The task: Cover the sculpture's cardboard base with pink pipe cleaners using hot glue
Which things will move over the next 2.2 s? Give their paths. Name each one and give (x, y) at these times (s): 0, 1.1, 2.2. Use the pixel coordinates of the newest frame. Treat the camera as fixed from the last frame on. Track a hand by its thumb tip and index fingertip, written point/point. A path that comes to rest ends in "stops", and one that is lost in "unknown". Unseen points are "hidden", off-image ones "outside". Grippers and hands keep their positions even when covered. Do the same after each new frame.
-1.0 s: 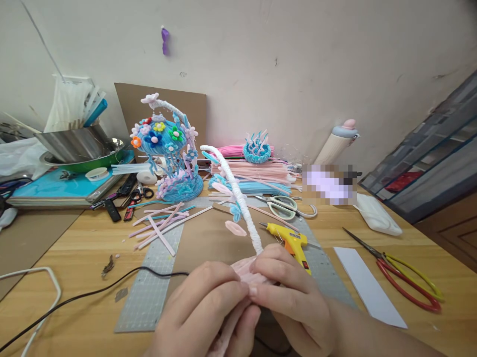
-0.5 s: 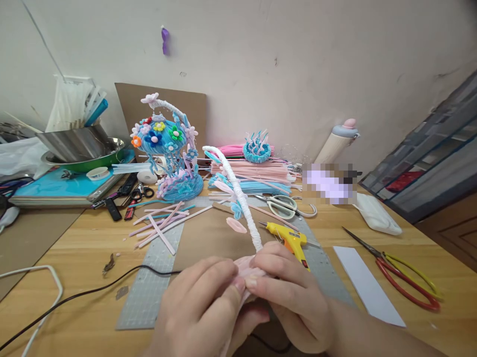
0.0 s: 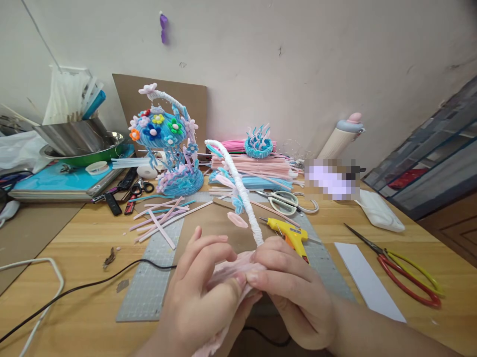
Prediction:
left hand: (222, 260)/(231, 261) (225, 282)/(246, 300) (239, 293)/(239, 267)
right hand: (274, 292)/(247, 286) (257, 283)/(255, 293) (276, 277)/(251, 265)

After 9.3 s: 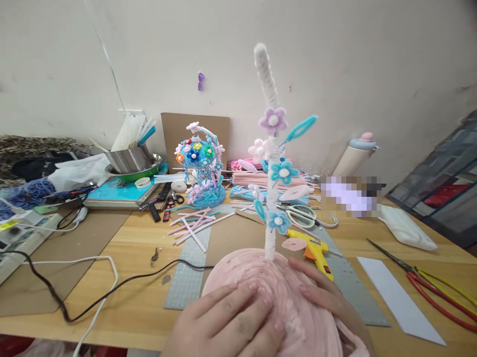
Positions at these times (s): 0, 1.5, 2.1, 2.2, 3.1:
pink round-based sculpture with white flowered stem: (268, 288) (256, 259) (257, 238) (256, 234) (251, 232)
left hand: outside/(278, 327) (218, 276)/(243, 248) (229, 256)/(251, 243) (224, 249)/(247, 236) (232, 252)/(242, 240)
right hand: (315, 324)/(303, 295) (282, 245)/(278, 240) (279, 243)/(277, 242) (277, 240)/(275, 238) (278, 249)/(265, 247)

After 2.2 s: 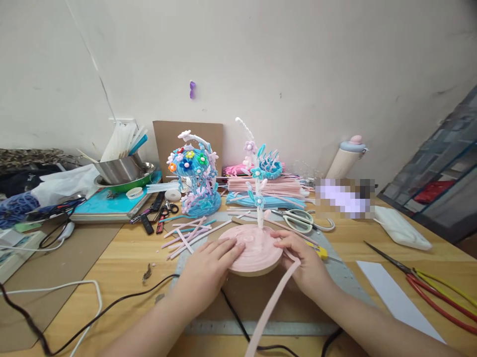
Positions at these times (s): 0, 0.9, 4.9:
pink round-based sculpture with white flowered stem: (254, 245) (247, 234) (238, 241)
left hand: (222, 263)/(245, 247) (230, 265)/(239, 252) (226, 279)/(238, 266)
right hand: (276, 250)/(274, 248) (277, 260)/(263, 258) (250, 189)/(250, 183)

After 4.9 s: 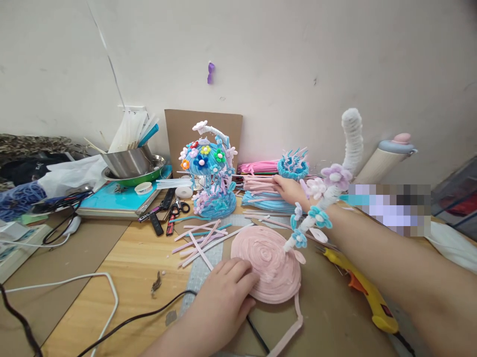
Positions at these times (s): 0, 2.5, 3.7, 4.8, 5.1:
pink round-based sculpture with white flowered stem: (268, 258) (272, 269) stops
pink pipe cleaner: hidden (313, 289) outside outside outside
right hand: (269, 190)/(269, 182) (246, 273)/(246, 262) outside outside outside

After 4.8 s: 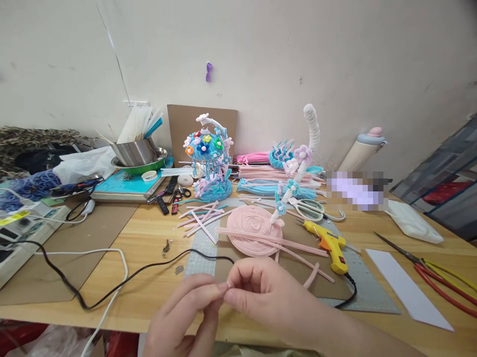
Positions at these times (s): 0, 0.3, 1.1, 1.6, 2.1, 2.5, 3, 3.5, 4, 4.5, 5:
pink pipe cleaner: (308, 283) (311, 276) (274, 323) (347, 308) (305, 332) (269, 352) (277, 352) (320, 302) (315, 294) (310, 269) (360, 309)
left hand: (211, 300)/(232, 293) (212, 304)/(233, 295) (219, 312)/(239, 316) (221, 327)/(233, 347) (224, 336)/outside (226, 331)/(240, 349) (223, 333)/(239, 353) (227, 341)/outside (231, 349)/outside (237, 351)/outside (238, 337)/outside
right hand: (217, 300)/(229, 299) (222, 313)/(233, 311) (243, 327)/(246, 325) (248, 341)/(251, 350) (246, 351)/outside (255, 347)/(257, 356) (259, 351)/(261, 346) (259, 347)/outside (258, 355)/outside outside (262, 351)/(262, 344)

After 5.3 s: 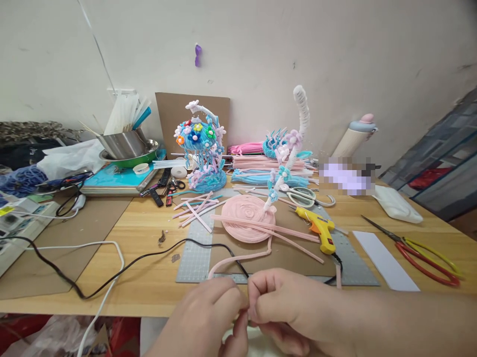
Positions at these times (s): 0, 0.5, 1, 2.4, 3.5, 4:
pink pipe cleaner: (338, 280) (306, 265) (274, 274) (155, 245) (165, 234) (185, 229)
pink pipe cleaner: (266, 225) (266, 225) (266, 225) (262, 222) (267, 258) (326, 292)
left hand: (229, 311)/(241, 326) (235, 321)/(234, 334) (194, 280)/(195, 293) (217, 255)/(230, 242) (231, 243)/(247, 240) (258, 270)/(275, 280)
right hand: (256, 320)/(255, 312) (256, 319)/(266, 346) (300, 272)/(280, 271) (251, 219)/(247, 224) (285, 266)/(259, 259) (278, 277)/(263, 281)

